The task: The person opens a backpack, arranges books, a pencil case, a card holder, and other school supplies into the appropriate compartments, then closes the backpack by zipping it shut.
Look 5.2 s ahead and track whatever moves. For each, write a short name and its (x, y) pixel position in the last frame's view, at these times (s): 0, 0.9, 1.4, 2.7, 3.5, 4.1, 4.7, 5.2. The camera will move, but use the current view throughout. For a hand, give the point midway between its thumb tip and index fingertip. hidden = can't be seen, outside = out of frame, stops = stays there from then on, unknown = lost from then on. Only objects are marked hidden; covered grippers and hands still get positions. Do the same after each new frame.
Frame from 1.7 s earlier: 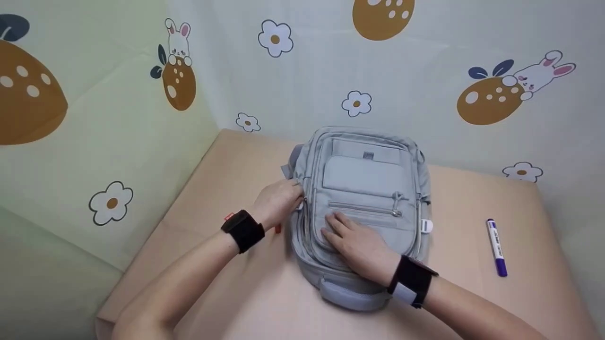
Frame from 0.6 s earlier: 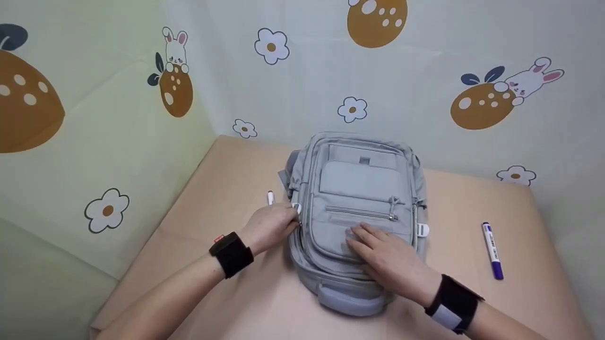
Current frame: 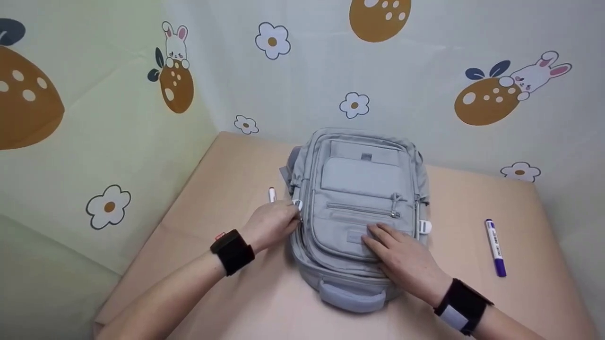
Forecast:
left hand: (291, 223) (293, 242) (293, 239) (300, 255) (304, 256) (303, 261) (333, 269) (334, 265)
right hand: (369, 250) (368, 247) (365, 266) (372, 254) (394, 275) (393, 275) (393, 275) (399, 269)

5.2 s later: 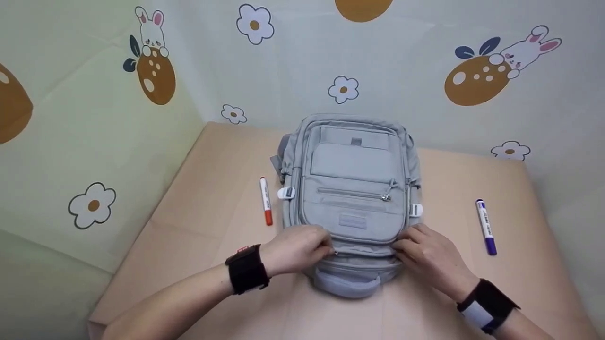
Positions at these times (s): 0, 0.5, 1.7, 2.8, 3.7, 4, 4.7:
left hand: (327, 252) (328, 255) (315, 249) (313, 245) (314, 245) (313, 247) (357, 257)
right hand: (391, 253) (394, 246) (396, 248) (351, 270) (392, 262) stops

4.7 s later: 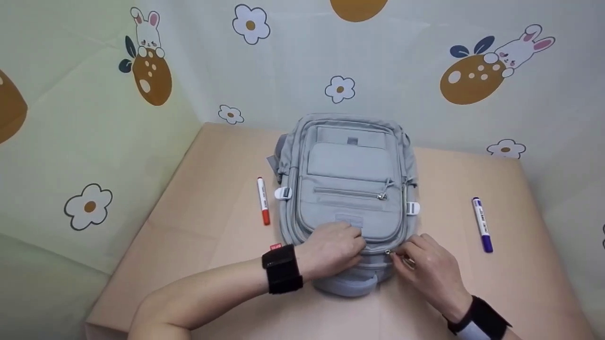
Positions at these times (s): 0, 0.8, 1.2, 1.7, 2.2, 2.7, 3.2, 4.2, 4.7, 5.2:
left hand: (354, 255) (352, 253) (358, 254) (387, 248) (384, 249) (382, 249) (382, 250) (380, 247) (381, 250) (382, 232)
right hand: (393, 259) (410, 244) (412, 240) (413, 236) (412, 230) (411, 207) (411, 209) (409, 180) (414, 179) (409, 183)

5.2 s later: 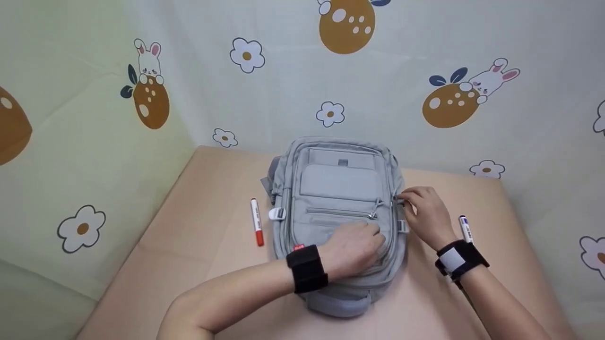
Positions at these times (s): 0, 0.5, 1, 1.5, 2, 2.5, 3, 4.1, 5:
left hand: (375, 249) (380, 229) (381, 240) (380, 238) (378, 243) (354, 250) (354, 250) (333, 254) (334, 252)
right hand: (398, 201) (391, 206) (392, 211) (395, 220) (395, 231) (395, 231) (396, 248) (393, 256) (384, 271)

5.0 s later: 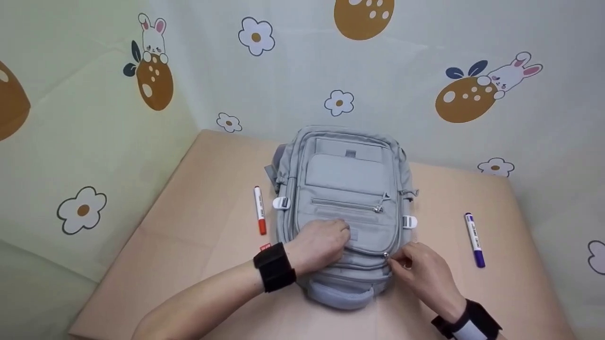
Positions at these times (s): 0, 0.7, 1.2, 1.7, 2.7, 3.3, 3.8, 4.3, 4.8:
left hand: (338, 245) (324, 245) (311, 241) (313, 241) (316, 242) (333, 262) (325, 257) stops
right hand: (388, 266) (380, 270) (378, 271) (346, 269) (365, 255) (366, 254) (366, 254) (364, 255) (346, 257)

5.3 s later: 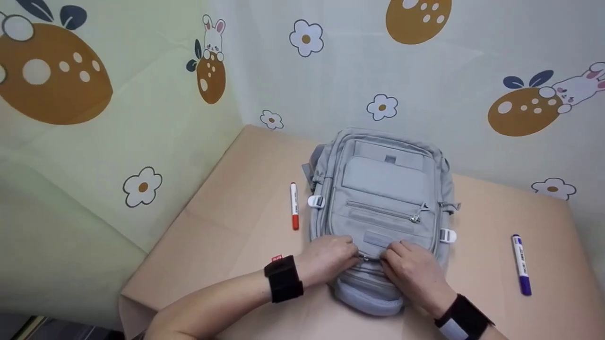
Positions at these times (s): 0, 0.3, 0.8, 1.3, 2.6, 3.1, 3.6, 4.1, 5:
left hand: (352, 262) (341, 252) (325, 246) (324, 246) (315, 221) (316, 217) (320, 193) (321, 192) (332, 225)
right hand: (378, 261) (379, 262) (371, 258) (358, 251) (333, 237) (334, 238) (335, 239) (342, 242) (411, 264)

